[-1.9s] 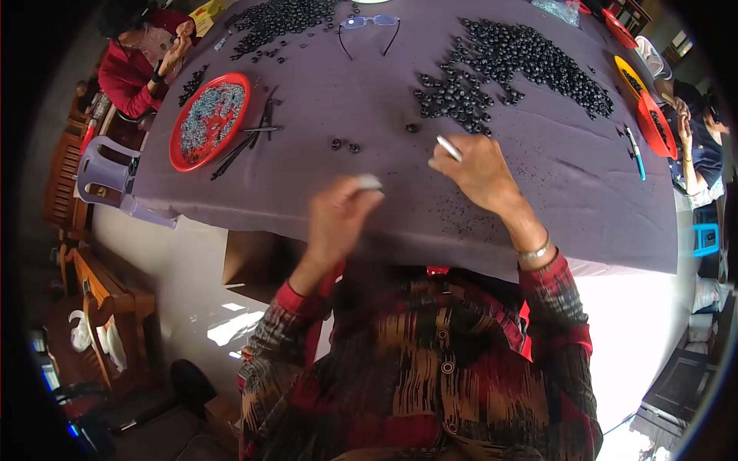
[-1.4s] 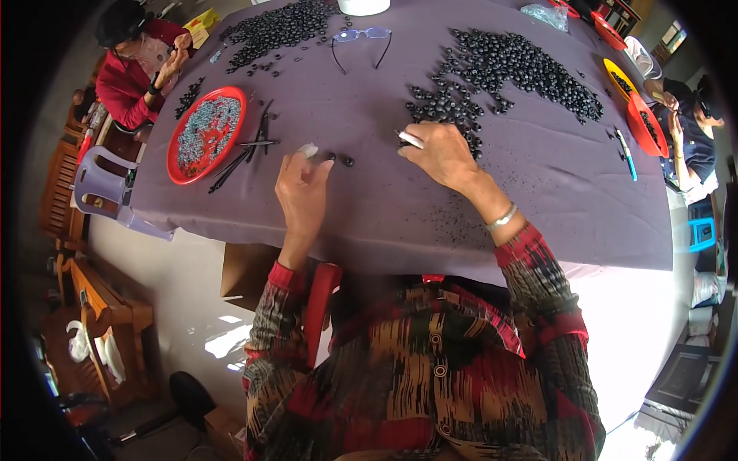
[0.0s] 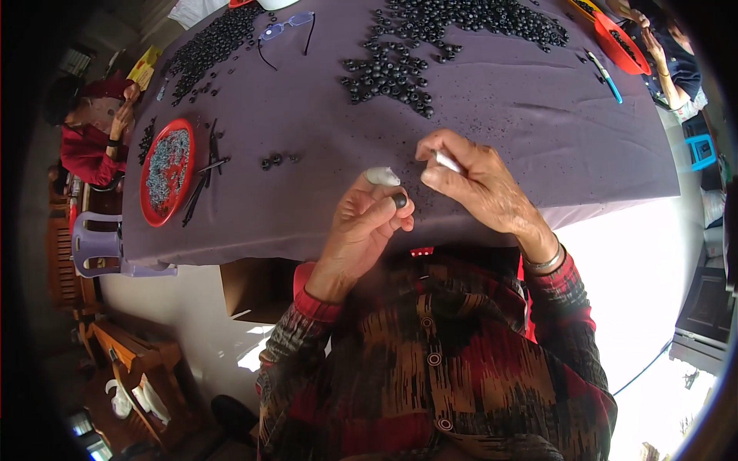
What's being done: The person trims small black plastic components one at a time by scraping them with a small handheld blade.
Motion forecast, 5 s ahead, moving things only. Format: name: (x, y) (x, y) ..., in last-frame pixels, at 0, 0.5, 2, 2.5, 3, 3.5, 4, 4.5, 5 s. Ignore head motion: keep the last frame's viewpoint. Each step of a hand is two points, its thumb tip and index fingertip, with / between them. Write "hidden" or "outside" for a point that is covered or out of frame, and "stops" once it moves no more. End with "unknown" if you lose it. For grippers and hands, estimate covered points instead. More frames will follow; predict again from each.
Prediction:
blue craft knife with white taped end: (449, 163) (414, 203) (442, 174) (431, 167) (447, 172) (440, 166) (440, 171) (476, 149) (455, 92)
left hand: (392, 199)/(395, 180) (383, 195)/(384, 181) (394, 191)/(391, 177) (402, 197)/(401, 172) (398, 196)/(390, 172) (398, 191)/(390, 170) (399, 199)/(393, 177) (329, 172)/(328, 162) (284, 160)/(277, 151)
right hand: (427, 172)/(430, 162) (414, 208)/(410, 196) (419, 189)/(417, 185) (408, 178)/(403, 185) (415, 188)/(414, 189) (414, 184)/(412, 184) (416, 188)/(414, 192) (457, 163)/(449, 165) (447, 107)/(456, 107)

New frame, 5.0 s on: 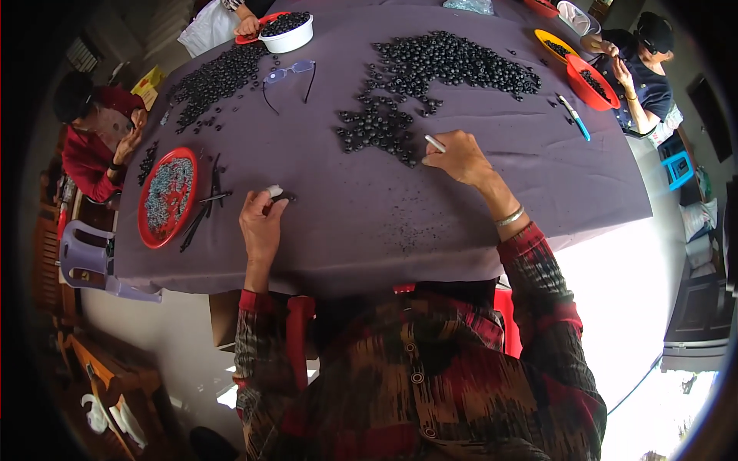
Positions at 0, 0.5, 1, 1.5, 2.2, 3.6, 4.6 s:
blue craft knife with white taped end: (436, 144) (420, 167) (425, 225) (426, 230) (413, 234) (405, 237) (422, 226)
small black plastic component: hidden (398, 175) (395, 230) (398, 239) (389, 230) (389, 231) (405, 248)
left hand: (282, 201)/(276, 192) (354, 209)/(358, 199) (385, 224)/(394, 211) (393, 236)/(397, 226) (379, 229)/(385, 218) (380, 231)/(386, 221) (397, 245)/(408, 227)
right hand: (428, 158)/(436, 157) (399, 185)/(403, 173) (396, 245)/(394, 221) (399, 248)/(397, 232) (412, 240)/(412, 228) (404, 241)/(401, 232) (402, 240)/(401, 245)

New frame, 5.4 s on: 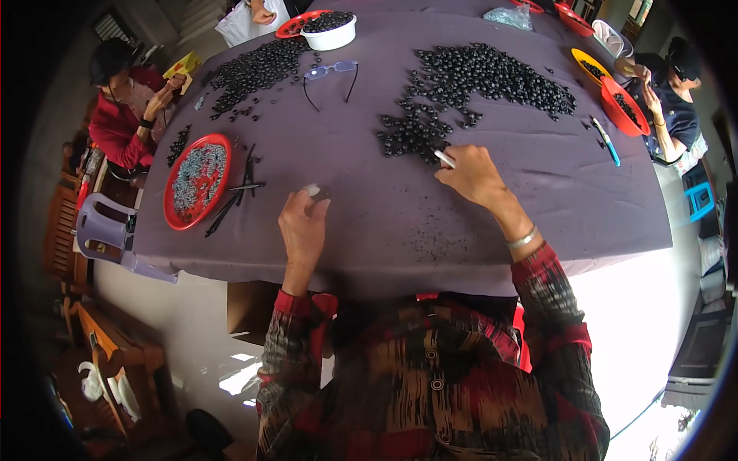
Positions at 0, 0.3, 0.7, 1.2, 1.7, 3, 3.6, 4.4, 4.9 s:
blue craft knife with white taped end: (446, 159) (451, 226) (459, 231) (454, 239) (464, 223) (434, 244) (433, 230) (451, 223) (455, 241)
small black plastic component: hidden (420, 223) (429, 231) (431, 248) (427, 243) (419, 237) (425, 230) (429, 242) (430, 240)
left hand: (321, 201)/(317, 193) (406, 220)/(415, 217) (420, 230)/(430, 223) (421, 239)/(435, 236) (419, 240)/(430, 239) (408, 234)/(415, 224) (420, 234)/(425, 225) (423, 236)/(430, 228) (421, 235)/(431, 228)
right hand: (444, 170)/(451, 166) (422, 230)/(423, 217) (428, 244)/(430, 223) (430, 255)/(433, 242) (442, 225)/(445, 213) (435, 251)/(434, 234) (433, 236)/(431, 227) (431, 230)/(426, 236) (434, 245)/(431, 235)

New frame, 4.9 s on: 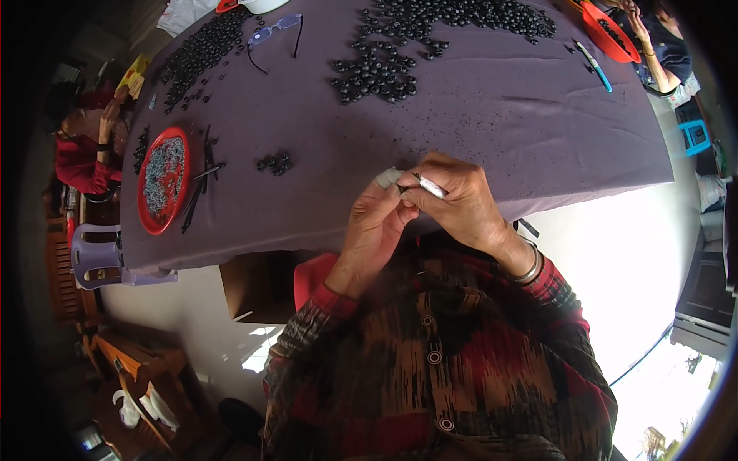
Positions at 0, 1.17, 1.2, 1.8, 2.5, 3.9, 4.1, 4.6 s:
blue craft knife with white taped end: (431, 187) (413, 83) (411, 83) (420, 183) (434, 182) (427, 197) (421, 209) (419, 205)
small black plastic component: hidden hidden hidden (399, 181) (399, 190) (400, 197) stops
left hand: (393, 185)/(403, 175) (285, 171)/(278, 166) (284, 169)/(277, 165) (389, 178)/(397, 173) (383, 185)/(404, 182) (393, 198)/(403, 184) (387, 194)/(391, 182) (386, 198)/(395, 185)
right hand: (408, 194)/(403, 184) (415, 93)/(421, 85) (415, 94)/(419, 85) (403, 194)/(398, 179) (403, 204)/(396, 182) (432, 200)/(429, 183) (422, 219)/(417, 198) (419, 217)/(415, 196)

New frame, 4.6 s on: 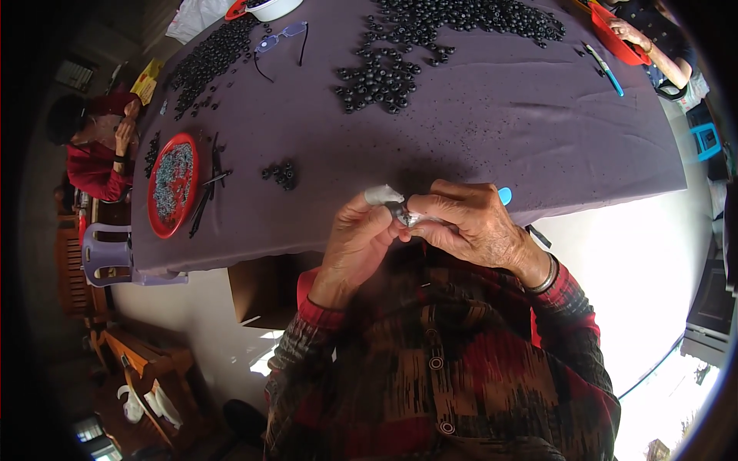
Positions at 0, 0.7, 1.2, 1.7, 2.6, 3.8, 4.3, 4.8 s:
blue craft knife with white taped end: (417, 218) (413, 208) (439, 187) (429, 181) (418, 186) (460, 134) (393, 99) (431, 185)
left hand: (385, 209)/(393, 197) (392, 210)/(399, 193) (392, 199)/(401, 183) (398, 201)/(410, 185) (388, 202)/(396, 181) (346, 185)/(345, 181) (302, 172)/(293, 170) (378, 196)/(387, 183)
right hand: (417, 229)/(413, 208) (415, 215)/(413, 198) (422, 205)/(422, 189) (408, 190)/(402, 201) (392, 202)/(391, 200) (441, 150)/(441, 155) (396, 113)/(401, 103) (401, 197)/(391, 184)

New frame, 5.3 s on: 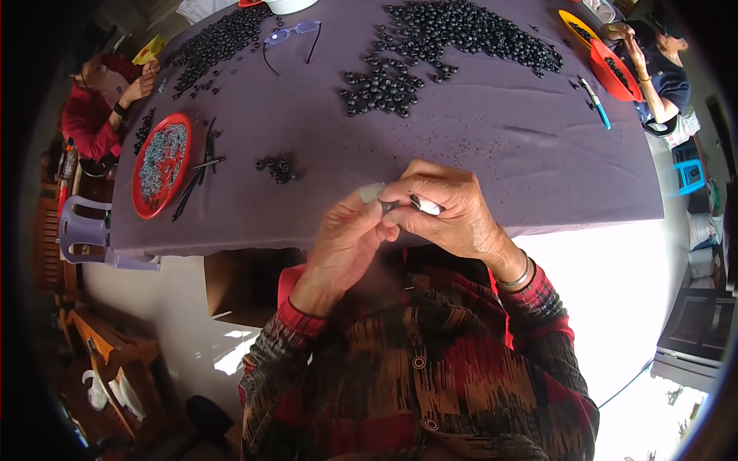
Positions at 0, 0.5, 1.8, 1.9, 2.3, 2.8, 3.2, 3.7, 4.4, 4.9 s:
blue craft knife with white taped end: (428, 206) (408, 252) (388, 211) (386, 209) (402, 202) (422, 193) (410, 186) (410, 109) (408, 206) (425, 198)
small black plastic component: (387, 207) (370, 193) (374, 201) (373, 201) (398, 211) (396, 213) (395, 214) hidden hidden hidden
left hand: (374, 203)/(392, 194) (357, 192)/(368, 178) (363, 201)/(370, 186) (364, 200)/(372, 187) (389, 211)/(394, 195) (389, 208)/(387, 185) (388, 209)/(391, 184) (311, 178)/(303, 170) (379, 199)/(395, 195) (384, 210)/(400, 206)
right hand: (395, 217)/(387, 199) (396, 223)/(389, 207) (391, 214)/(394, 212) (388, 214)/(397, 213) (397, 186)/(405, 202) (392, 219)/(388, 212) (387, 195)/(388, 203) (404, 119)/(415, 111) (391, 210)/(390, 190) (394, 224)/(393, 206)

